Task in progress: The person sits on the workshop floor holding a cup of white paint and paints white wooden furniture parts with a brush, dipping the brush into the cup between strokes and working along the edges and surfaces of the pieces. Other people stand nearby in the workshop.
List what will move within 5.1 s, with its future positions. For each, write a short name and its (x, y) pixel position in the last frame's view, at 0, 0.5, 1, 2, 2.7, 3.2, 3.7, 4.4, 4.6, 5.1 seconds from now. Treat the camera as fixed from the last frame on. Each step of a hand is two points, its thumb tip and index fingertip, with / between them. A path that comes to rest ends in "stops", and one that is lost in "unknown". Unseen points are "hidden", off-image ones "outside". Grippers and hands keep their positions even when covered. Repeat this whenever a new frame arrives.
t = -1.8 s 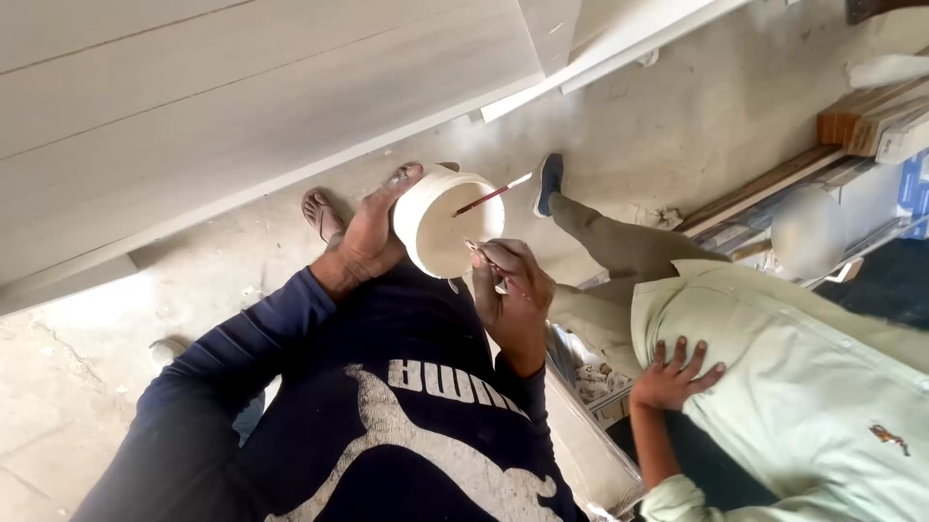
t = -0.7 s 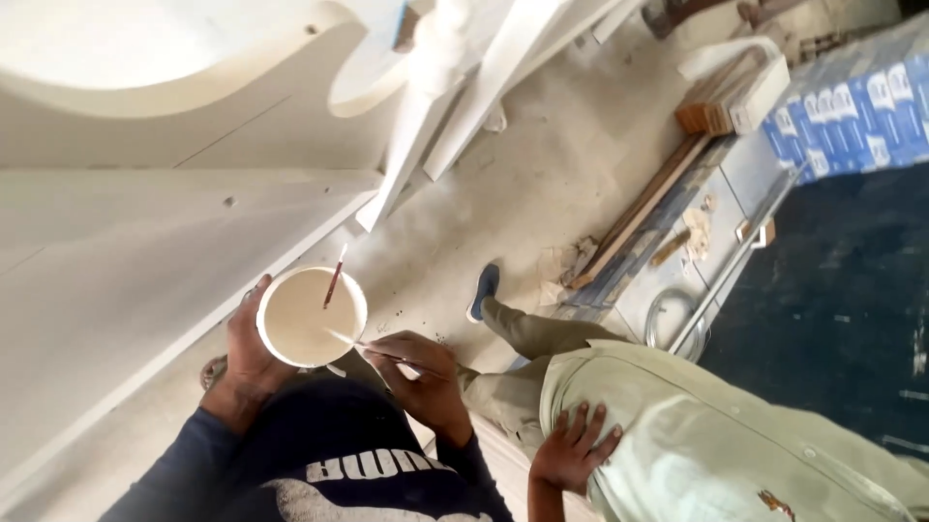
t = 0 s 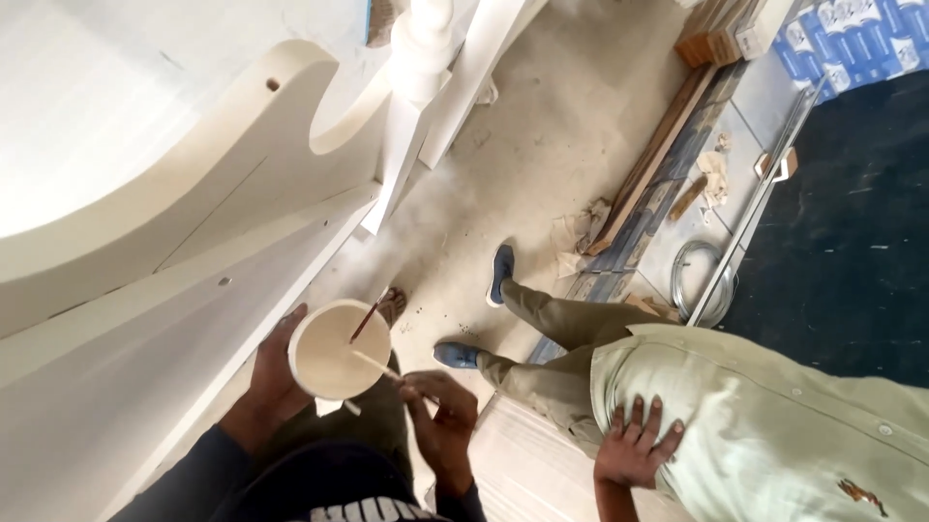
white paint cup with a spare brush: (340, 349) (347, 326) (354, 308) (311, 340) (311, 339) (322, 330) (312, 337) (303, 343) stops
thin red-handled paintbrush: (399, 378) (396, 386) (460, 331) (423, 233) (413, 230) (414, 232) (418, 233) (420, 227) (418, 226) (423, 231)
left hand: (298, 311)/(333, 315) (312, 283)/(344, 291) (327, 257)/(361, 260) (278, 294)/(312, 302) (283, 287)/(322, 299) (299, 275)/(345, 289) (286, 285)/(326, 295) (276, 294)/(312, 302) (280, 290)/(319, 301) (281, 290)/(326, 302)
right hand: (673, 453)/(680, 423) (681, 496)/(687, 456) (477, 331)/(468, 328) (419, 230)/(418, 224) (409, 228)/(413, 221) (408, 229)/(413, 221) (409, 231)/(415, 219) (415, 226)/(414, 218) stops

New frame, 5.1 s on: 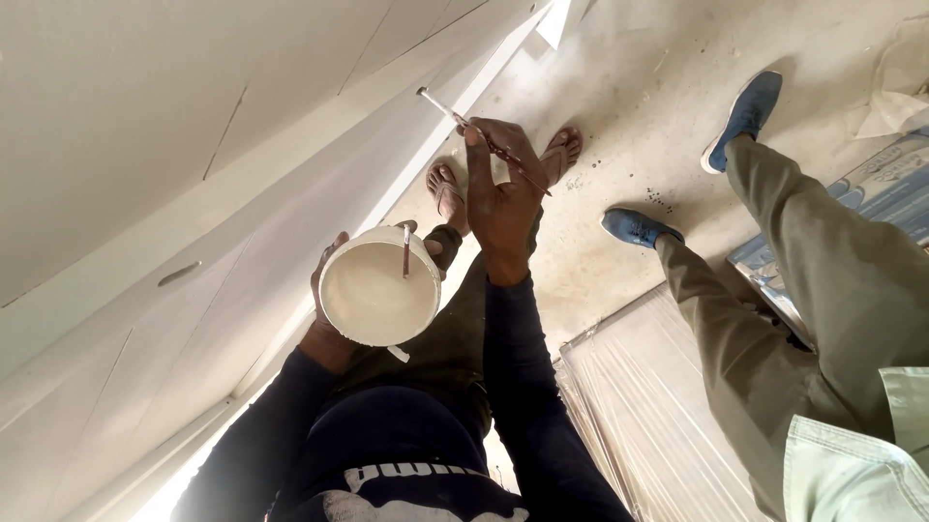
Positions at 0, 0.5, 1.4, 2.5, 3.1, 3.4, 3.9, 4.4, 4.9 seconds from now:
white paint cup with a spare brush: (379, 287) (381, 291) (374, 298) (424, 267) (426, 250) (425, 252) (408, 263) (390, 292) (395, 297)
thin red-handled paintbrush: (483, 139) (489, 142) (478, 143) (552, 307) (510, 315) (509, 326) (535, 248) (484, 179) (485, 174)
left hand: (339, 236)/(398, 232) (344, 238)/(410, 233) (335, 248)/(401, 241) (384, 215)/(439, 215) (377, 204)/(423, 199) (376, 204)/(421, 199) (367, 206)/(434, 208) (356, 243)/(388, 249) (361, 249)/(376, 260)
right hand: (473, 133)/(473, 123) (472, 135)/(472, 125) (476, 136)/(472, 128) (546, 292)/(547, 290) (478, 304)/(486, 292) (486, 313)/(489, 303) (555, 248)/(541, 247) (491, 180)/(483, 173) (478, 170)/(478, 159)

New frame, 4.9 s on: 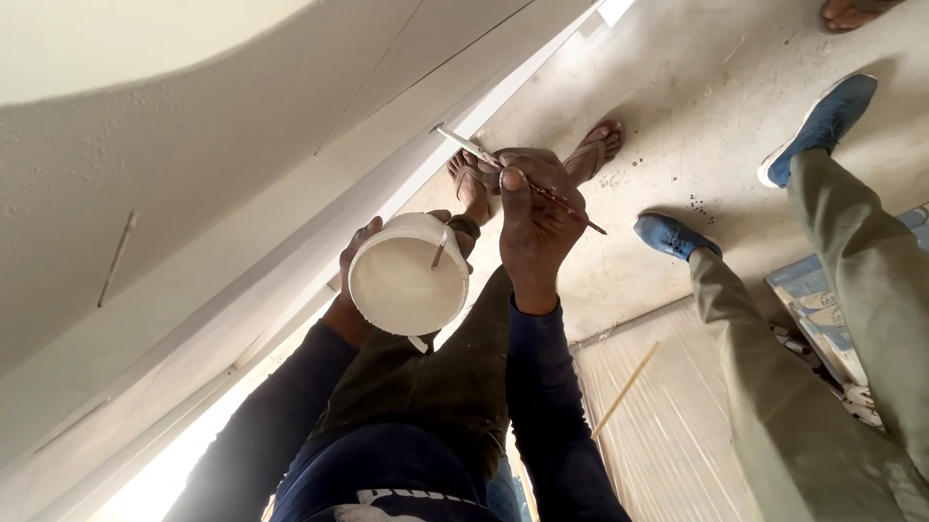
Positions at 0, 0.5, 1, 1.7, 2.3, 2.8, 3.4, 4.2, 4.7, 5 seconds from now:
white paint cup with a spare brush: (408, 276) (405, 272) (399, 271) (396, 268) (403, 268) (400, 269) (400, 269) (403, 270) (445, 235) (457, 234)
thin red-handled paintbrush: (520, 178) (509, 183) (500, 187) (503, 183) (506, 184) (511, 180) (502, 188) (525, 212) (531, 325) (495, 298)
left hand: (373, 221)/(390, 233) (365, 219)/(392, 228) (367, 214)/(425, 217) (358, 213)/(401, 218) (369, 210)/(429, 215) (369, 210)/(430, 213) (366, 212)/(421, 217) (367, 210)/(442, 212) (404, 176)/(461, 177) (411, 181)/(468, 174)
right hand: (511, 174)/(513, 157) (493, 176)/(498, 162) (479, 174)/(489, 159) (487, 176)/(497, 161) (492, 176)/(501, 160) (496, 170)/(507, 156) (489, 180)/(502, 163) (507, 205)/(517, 190) (514, 310)/(526, 298) (484, 289)/(492, 282)

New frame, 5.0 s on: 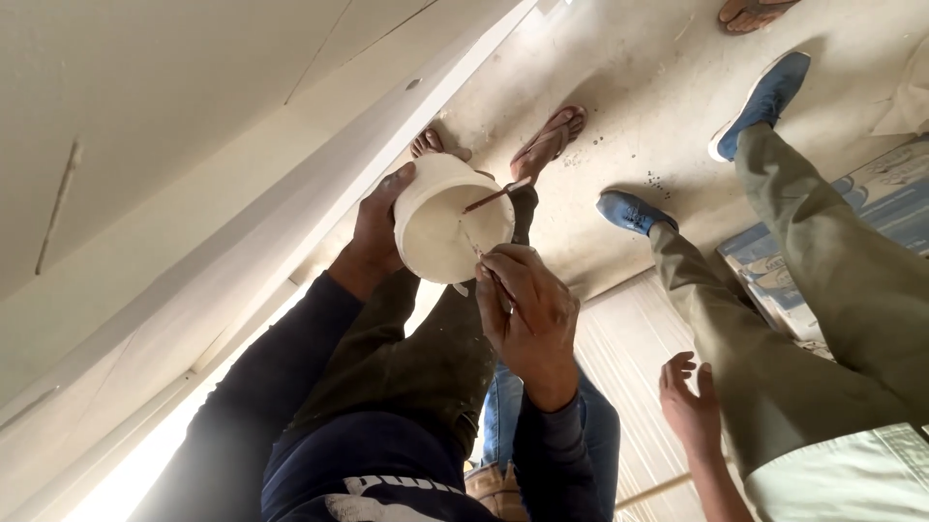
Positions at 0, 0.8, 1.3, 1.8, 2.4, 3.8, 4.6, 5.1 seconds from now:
white paint cup with a spare brush: (453, 219) (466, 225) (473, 235) (488, 236) (492, 221) (430, 246) stops
thin red-handled paintbrush: (493, 277) (530, 307) (567, 322) (563, 310) (574, 293) (570, 51) (568, 54) (574, 46)
left hand: (405, 165)/(461, 160) (427, 166)/(469, 174) (437, 174)/(471, 187) (461, 169)/(514, 184) (469, 153)/(506, 146) (401, 187)/(442, 193) (402, 192)/(468, 187) (404, 194)/(452, 194)
right hand: (482, 270)/(489, 261) (515, 307)/(524, 297) (556, 310)/(562, 305) (550, 307)/(554, 296) (565, 291)/(569, 291) (576, 42)/(547, 42) (553, 36)/(548, 33) (554, 25)/(543, 26)

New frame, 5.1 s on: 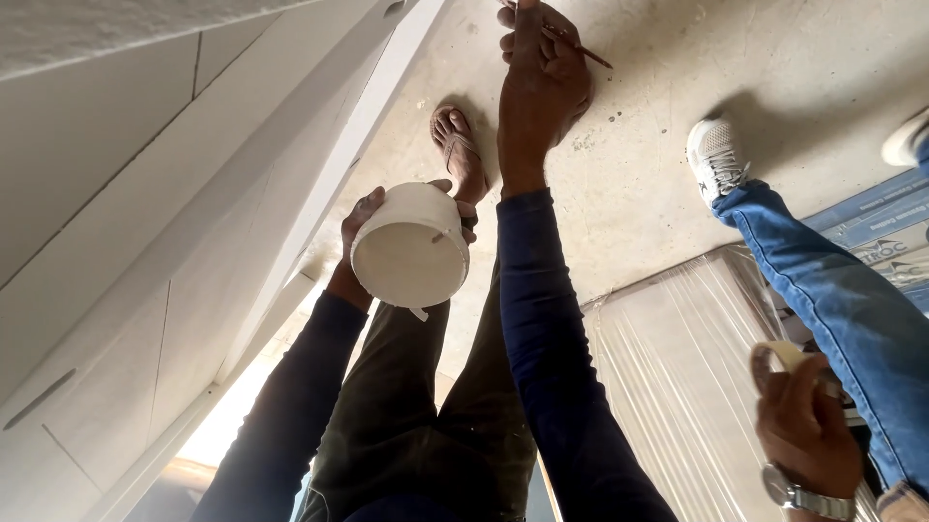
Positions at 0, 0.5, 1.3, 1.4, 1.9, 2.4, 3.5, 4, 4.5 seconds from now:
white paint cup with a spare brush: (411, 246) (412, 240) (410, 236) (412, 238) (406, 236) (413, 250) (432, 256) (436, 285) (430, 283)
thin red-handled paintbrush: (553, 32) (545, 40) (518, 48) (522, 51) (565, 73) hidden (591, 319) (610, 314) (569, 263)
left hand: (380, 188)/(434, 187) (378, 180)/(430, 181) (374, 179)/(436, 179) (376, 180)/(433, 182) (371, 176)/(433, 177) (385, 188)/(436, 194) (407, 193)/(446, 204) (423, 223)/(467, 236) (403, 229)/(433, 238)
right hand: (529, 9)/(521, 10) (524, 21)/(522, 14) (526, 40)/(534, 24) (528, 38)/(536, 22) (547, 57)/(548, 38) (512, 22)/outside (531, 330)/(592, 302) (598, 312)/(610, 297) (577, 268)/(572, 249)

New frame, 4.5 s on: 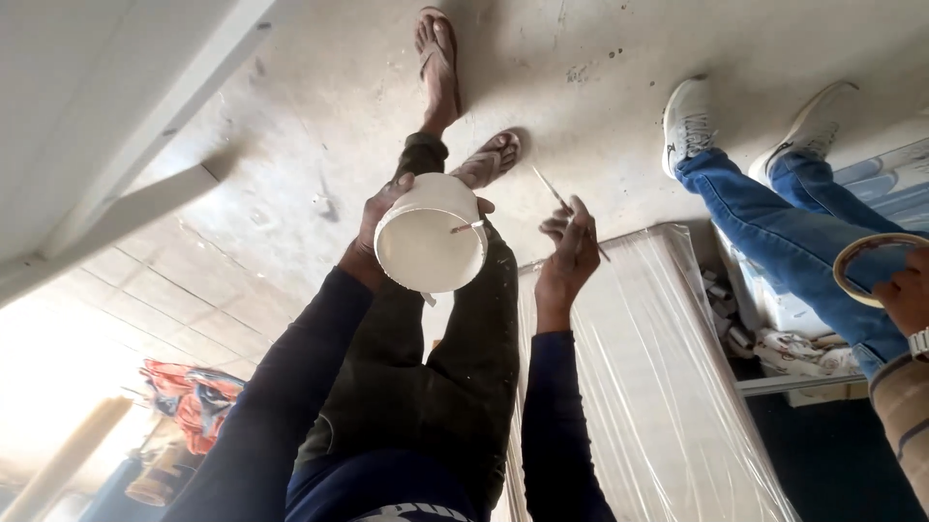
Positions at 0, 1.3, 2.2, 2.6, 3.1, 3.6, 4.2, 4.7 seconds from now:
white paint cup with a spare brush: (431, 233) (419, 203) (413, 201) (395, 198) (400, 211) (403, 206) (401, 202) (399, 198)
thin red-handled paintbrush: (570, 213) (476, 285) (495, 253) (491, 264) (543, 156) (492, 68) (478, 34) outside
left hand: (404, 175)/(433, 187) (362, 161)/(418, 144) (339, 176)/(382, 158) (316, 192)/(362, 152) (329, 192)/(367, 167) (336, 190)/(374, 164) (336, 184)/(374, 157) (333, 182)/(371, 154)
right hand: (580, 217)/(571, 199) (477, 285)/(477, 273) (479, 251)/(497, 238) (466, 259)/(483, 244) (563, 185)/(565, 164) (488, 65)/(492, 52) (469, 32)/(473, 17) (560, 66)/(564, 58)

